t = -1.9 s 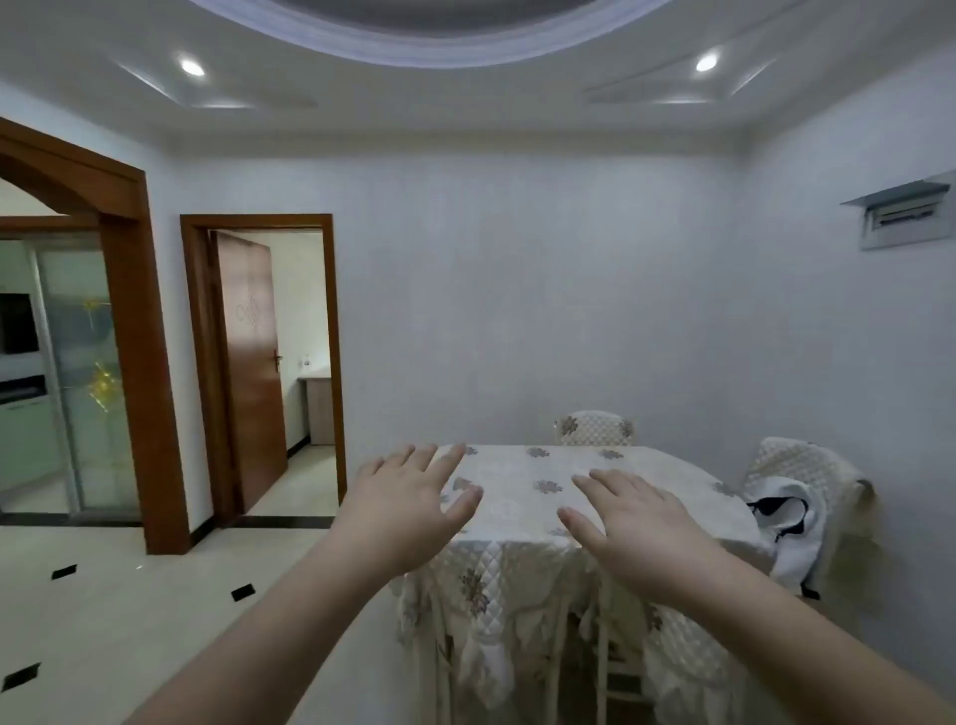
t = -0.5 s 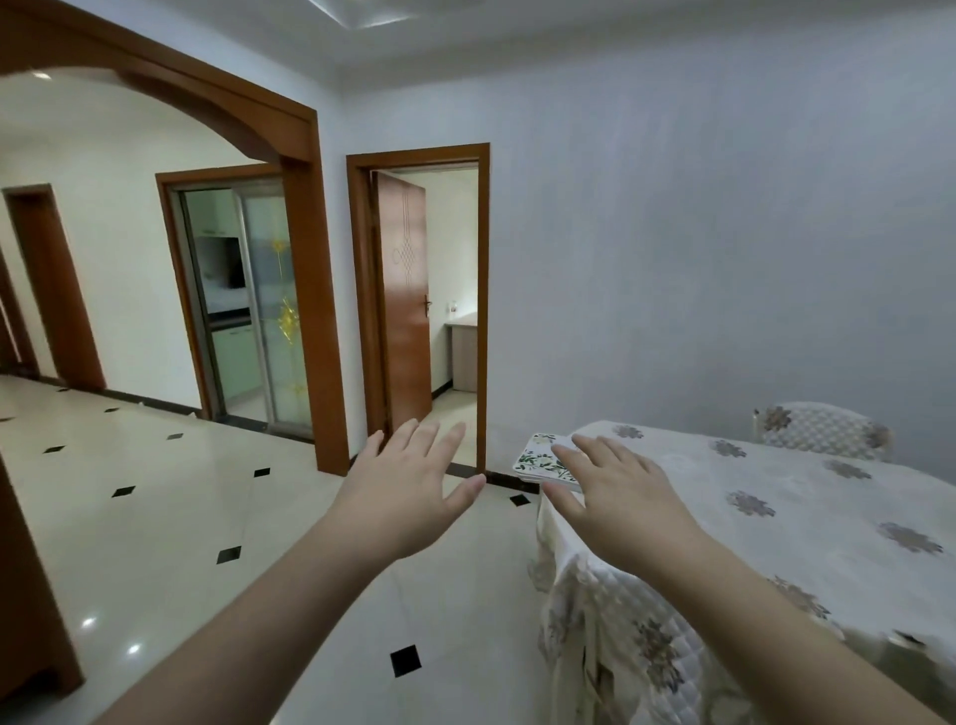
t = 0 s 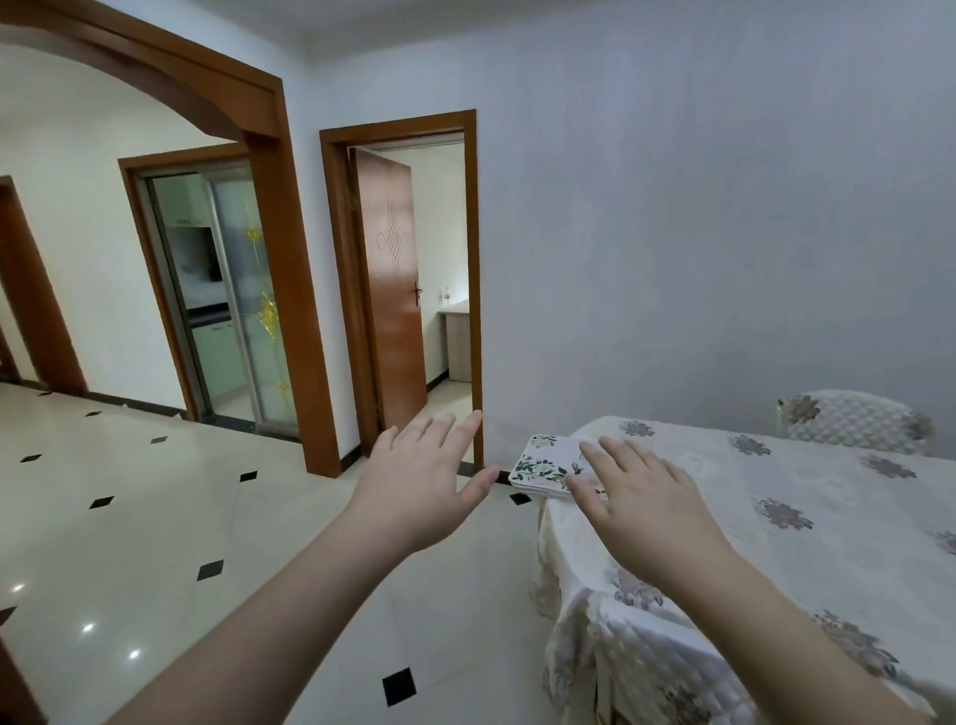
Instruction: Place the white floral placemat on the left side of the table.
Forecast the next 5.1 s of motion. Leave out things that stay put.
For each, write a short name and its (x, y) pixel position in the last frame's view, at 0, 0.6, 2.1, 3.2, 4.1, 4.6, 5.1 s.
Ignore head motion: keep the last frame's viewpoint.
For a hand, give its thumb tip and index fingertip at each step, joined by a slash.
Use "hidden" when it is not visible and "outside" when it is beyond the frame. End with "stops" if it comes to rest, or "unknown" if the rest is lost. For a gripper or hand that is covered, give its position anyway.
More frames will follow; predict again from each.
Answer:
left hand: (500, 459)/(482, 400) (452, 412)/(437, 376) (446, 343)/(445, 330) (515, 356)/(527, 356) (567, 432)/(583, 437) (555, 448)/(573, 456) (561, 444)/(574, 456)
right hand: (572, 470)/(579, 433) (486, 408)/(494, 390) (462, 344)/(468, 336) (530, 366)/(546, 358) (564, 441)/(582, 453) (558, 449)/(573, 461) (554, 466)/(574, 479)

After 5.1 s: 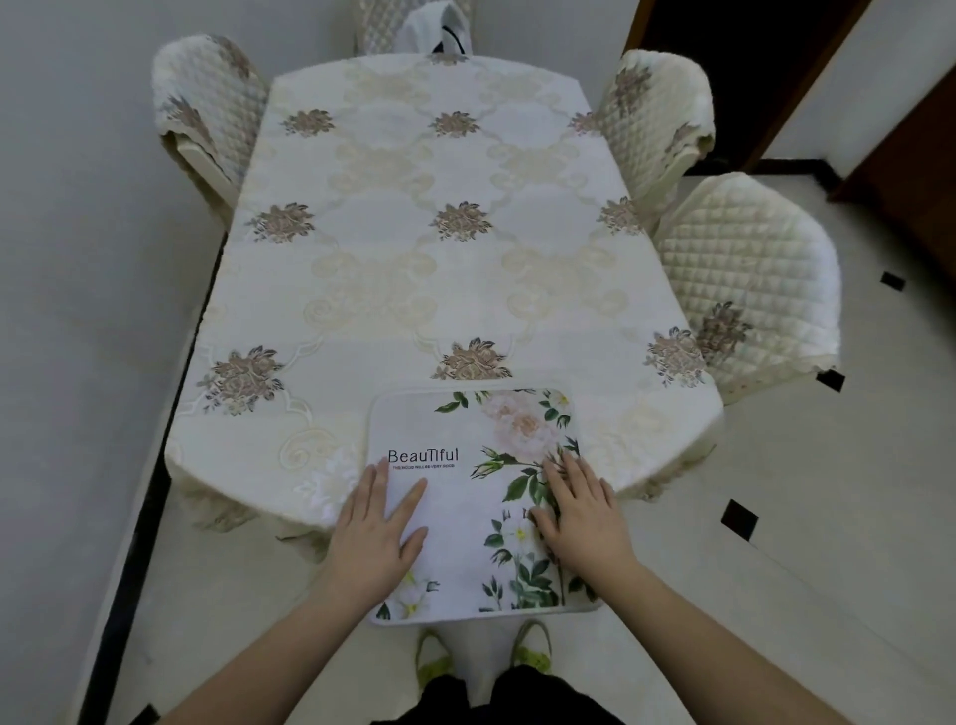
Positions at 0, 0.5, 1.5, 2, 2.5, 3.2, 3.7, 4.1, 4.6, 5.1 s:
white floral placemat: (478, 496) (481, 493) (523, 465) (590, 468) (531, 481) (132, 686) outside outside outside outside
left hand: (421, 515)/(413, 489) (414, 522)/(403, 495) (418, 452)/(399, 390) (483, 444)/(479, 375) (422, 512)/(387, 441) outside outside outside outside outside
right hand: (535, 501)/(549, 454) (551, 505)/(574, 454) (611, 476)/(648, 416) (699, 506)/(749, 447) (643, 484)/(661, 413) (236, 626)/(211, 532) outside outside outside outside

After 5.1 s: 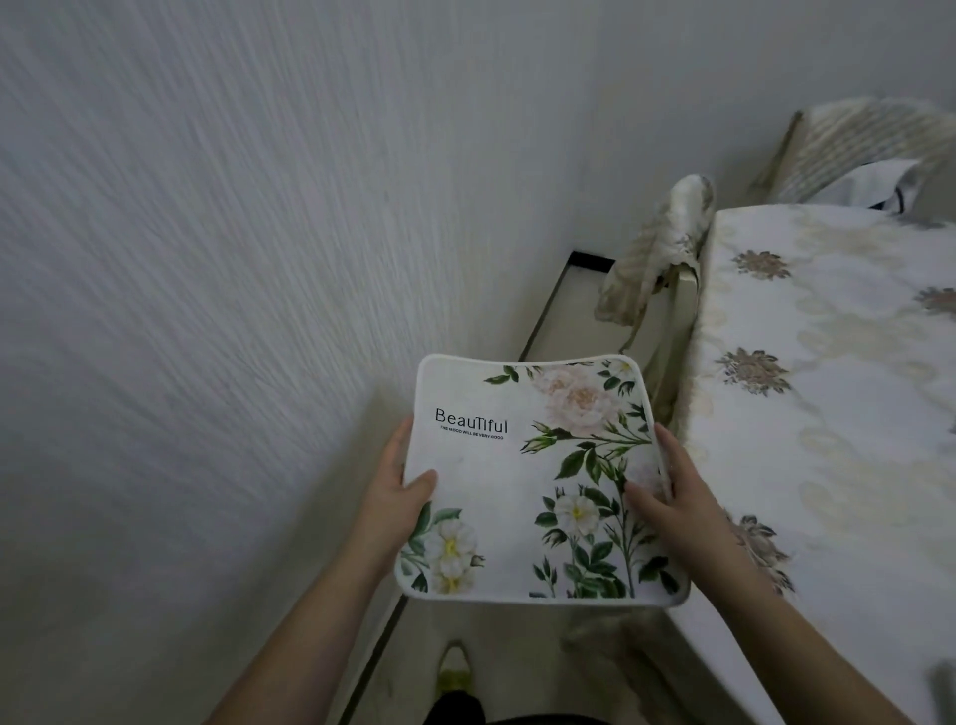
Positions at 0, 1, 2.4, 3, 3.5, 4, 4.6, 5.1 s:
white floral placemat: (535, 475) (700, 407) (870, 479) (809, 485) stops
left hand: (437, 473)/(420, 419) (620, 365)/(632, 317) (854, 413)/(904, 406) (791, 419)/(828, 416) (801, 413)/(824, 417) (887, 481)/(922, 500) (869, 503)/(909, 518) (866, 500)/(911, 514)
right hand: (625, 484)/(654, 425) (782, 477)/(853, 448) (875, 565)/(949, 611) (811, 568)/(863, 603) (803, 582)/(845, 618) (889, 512)/(931, 529) (873, 514)/(910, 540) (882, 537)/(929, 576)

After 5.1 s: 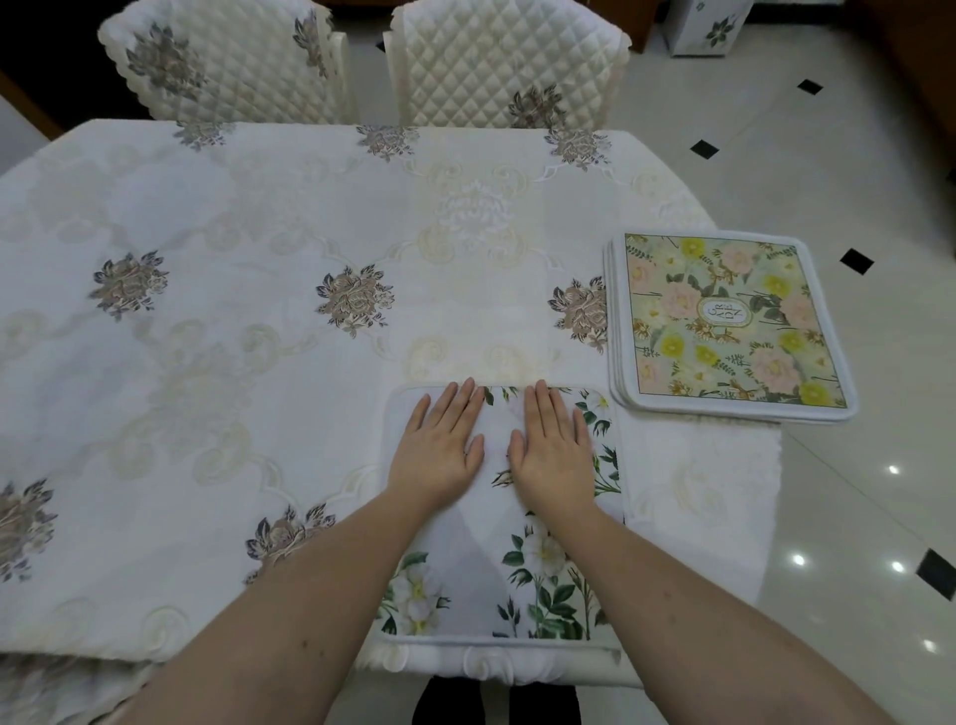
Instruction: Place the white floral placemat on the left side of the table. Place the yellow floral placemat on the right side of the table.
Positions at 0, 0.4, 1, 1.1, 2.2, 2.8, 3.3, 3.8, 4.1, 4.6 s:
left hand: (476, 435)/(473, 392) (451, 464)/(447, 413) (431, 509)/(420, 460) (468, 526)/(465, 472) (396, 593)/(404, 528) (554, 590)/(575, 526) outside/(878, 610) outside outside outside
right hand: (521, 430)/(538, 393) (566, 461)/(582, 421) (540, 537)/(549, 486) (507, 543)/(515, 498) (596, 576)/(600, 526) (647, 624)/(674, 547) outside outside outside outside

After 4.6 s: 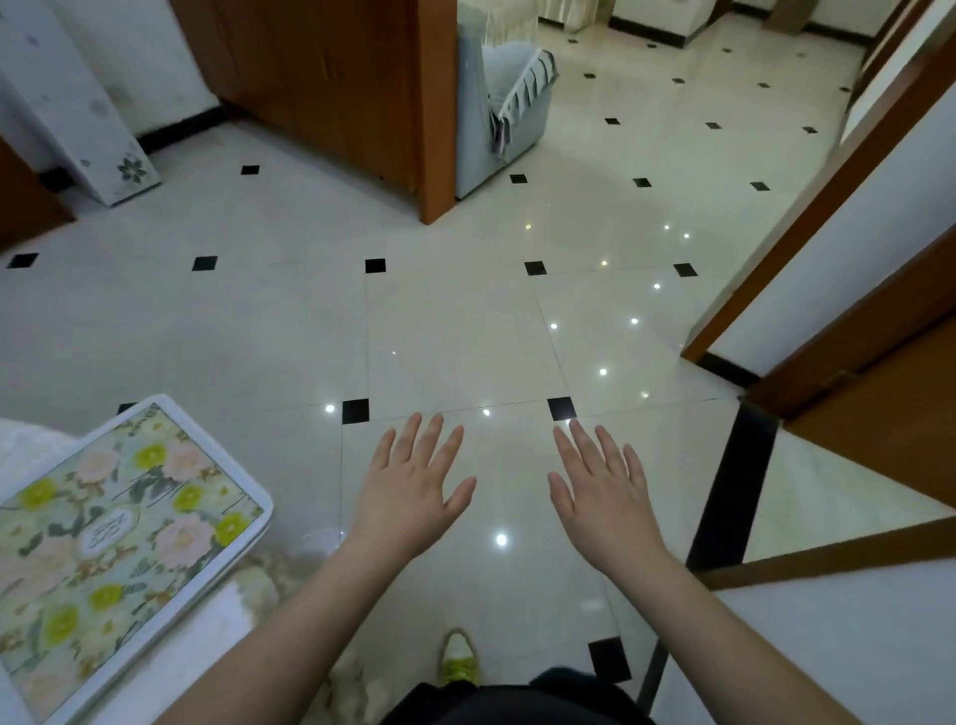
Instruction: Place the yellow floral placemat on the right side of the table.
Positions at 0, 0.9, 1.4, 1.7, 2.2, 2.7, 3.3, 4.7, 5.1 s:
yellow floral placemat: (108, 534) (108, 534) (108, 534) (108, 534) (108, 534) (108, 534) (108, 534) (95, 516) (82, 517)
left hand: (471, 475)/(458, 417) (421, 316)/(389, 300) (282, 331)/(251, 338) (196, 367)/(177, 385) (116, 433)/(114, 467) (132, 494)/(117, 536) (161, 520)/(133, 618) (136, 583)/(104, 642) (131, 568)/(71, 644)
right hand: (560, 473)/(562, 422) (480, 303)/(462, 283) (330, 280)/(306, 280) (220, 293)/(194, 297) (69, 369)/(35, 397) (65, 471)/(8, 502) (88, 484)/(20, 512) (36, 461)/outside (38, 456)/outside

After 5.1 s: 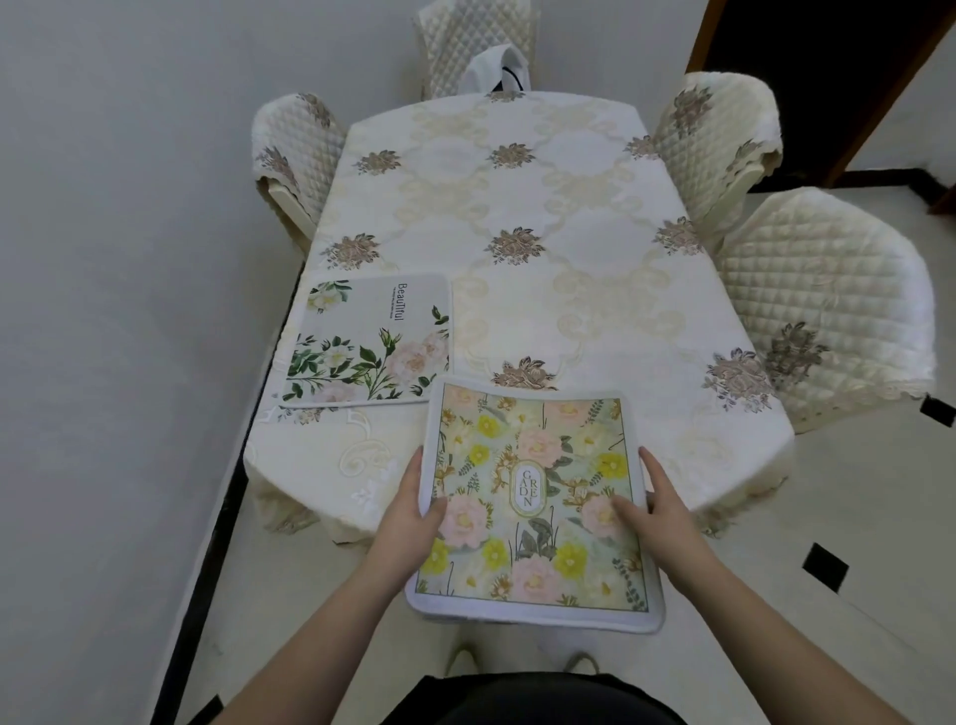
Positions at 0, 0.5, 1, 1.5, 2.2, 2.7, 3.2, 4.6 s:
yellow floral placemat: (529, 490) (568, 513) (795, 678) outside outside outside outside (896, 187)
left hand: (442, 496)/(425, 444) (483, 477)/(480, 413) (688, 572)/(706, 491) outside outside outside outside (843, 210)/(809, 178)
right hand: (614, 493)/(639, 446) (654, 560)/(706, 508) outside outside outside outside outside (948, 171)/(944, 130)

